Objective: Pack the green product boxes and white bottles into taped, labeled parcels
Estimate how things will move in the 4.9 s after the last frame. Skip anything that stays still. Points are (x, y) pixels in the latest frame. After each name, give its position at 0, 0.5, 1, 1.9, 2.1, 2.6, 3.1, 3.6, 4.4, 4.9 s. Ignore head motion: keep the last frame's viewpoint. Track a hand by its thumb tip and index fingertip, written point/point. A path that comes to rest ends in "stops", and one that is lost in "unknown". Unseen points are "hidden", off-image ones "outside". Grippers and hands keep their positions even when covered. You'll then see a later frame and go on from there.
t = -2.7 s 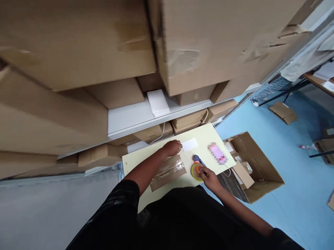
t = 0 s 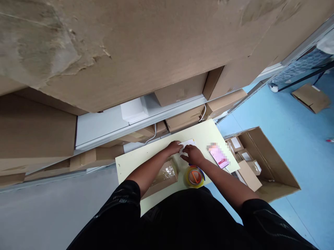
white shipping label: (186, 145) (173, 152) (169, 155) (134, 196) (103, 243) outside outside (126, 237) (126, 246) (132, 228)
left hand: (184, 145)/(182, 148) (170, 151)/(169, 153) (165, 156)/(164, 157) (120, 243)/(130, 220) outside outside outside outside outside outside
right hand: (183, 153)/(184, 152) (184, 151)/(178, 144) (184, 151)/(178, 145) (136, 204)/(143, 187) outside/(116, 228) outside outside/(126, 249) (132, 247)/(140, 221) (126, 249)/(130, 249) (129, 235)/(137, 228)

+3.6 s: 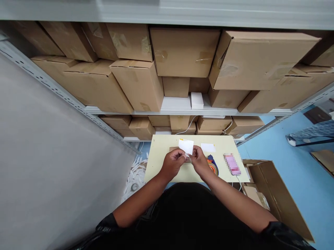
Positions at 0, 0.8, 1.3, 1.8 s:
white shipping label: (186, 147) (174, 162) (170, 163) (175, 157)
left hand: (187, 156)/(185, 158) (171, 167)/(170, 169) (132, 191)/(131, 193) (126, 182)/(125, 186)
right hand: (187, 154)/(189, 149) (178, 159)/(178, 162) (177, 157)/(179, 159) (180, 158)/(182, 159)

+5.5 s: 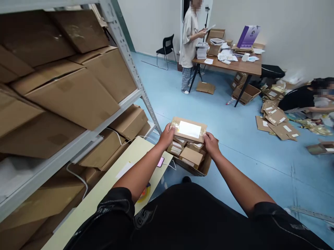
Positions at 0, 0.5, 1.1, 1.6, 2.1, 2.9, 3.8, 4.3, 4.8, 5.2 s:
taped brown cardboard parcel: (189, 130) (183, 135) hidden hidden hidden hidden hidden hidden hidden hidden
green product box: hidden hidden hidden hidden hidden hidden hidden hidden outside (105, 240)
left hand: (173, 126)/(172, 123) (156, 136)/(158, 137) (105, 202)/(114, 198) outside outside unknown
right hand: (204, 135)/(202, 133) (212, 155)/(211, 156) (172, 155)/(172, 154) (152, 180)/(153, 179) outside unknown

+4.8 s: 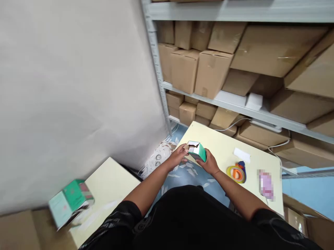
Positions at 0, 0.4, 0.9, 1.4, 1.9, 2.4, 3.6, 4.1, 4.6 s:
green product box: (196, 151) (214, 150) (213, 140) (216, 142) (218, 140) (217, 140) hidden (228, 118) (228, 118)
white bottle: hidden hidden hidden hidden hidden (218, 139) (225, 124) (228, 122) (223, 124)
left hand: (188, 151)/(187, 146) (214, 150)/(213, 144) (212, 135)/(210, 137) (215, 138)/(214, 137) (214, 143)/(216, 135) (213, 140)/(213, 136) (223, 123)/(224, 118) (228, 105)/(228, 105) (225, 122)/(226, 122)
right hand: (196, 159)/(201, 149) (212, 157)/(216, 147) (218, 142)/(216, 142) (219, 140)/(221, 142) (225, 135)/(222, 142) (216, 143)/(219, 138) unknown

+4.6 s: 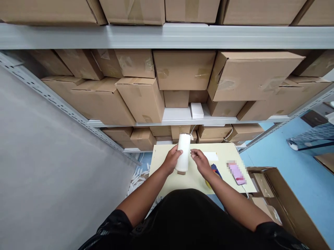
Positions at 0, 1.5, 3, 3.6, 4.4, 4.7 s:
white bottle: (183, 152) (191, 152) (193, 152) (193, 153) (196, 151) (197, 155)
left hand: (184, 151)/(184, 146) (188, 159)/(188, 154) (188, 158)/(192, 154) (191, 163)/(190, 154) stops
right hand: (191, 154)/(189, 151) (195, 143)/(192, 141) (199, 144)/(196, 139) (196, 145)/(197, 140) (198, 145)/(199, 139) (200, 146)/(198, 140)

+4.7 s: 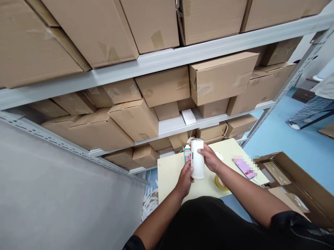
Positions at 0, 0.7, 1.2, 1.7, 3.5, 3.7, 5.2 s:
green product box: (187, 154) (187, 154) (187, 154) (187, 154) (189, 168) (187, 172) (191, 168)
white bottle: (197, 159) (193, 159) (194, 159) (192, 159) (202, 155) (190, 159) hidden
left hand: (194, 167)/(195, 160) (195, 169)/(195, 161) (195, 169)/(194, 159) (196, 169)/(192, 159) (190, 175)/(183, 163) (189, 177)/(185, 165) (187, 174)/(185, 166)
right hand: (197, 149)/(195, 144) (194, 150)/(192, 146) (194, 150)/(192, 146) (199, 144)/(192, 143) (206, 145)/(207, 141) (193, 150)/(197, 146) (195, 170)/(192, 164)

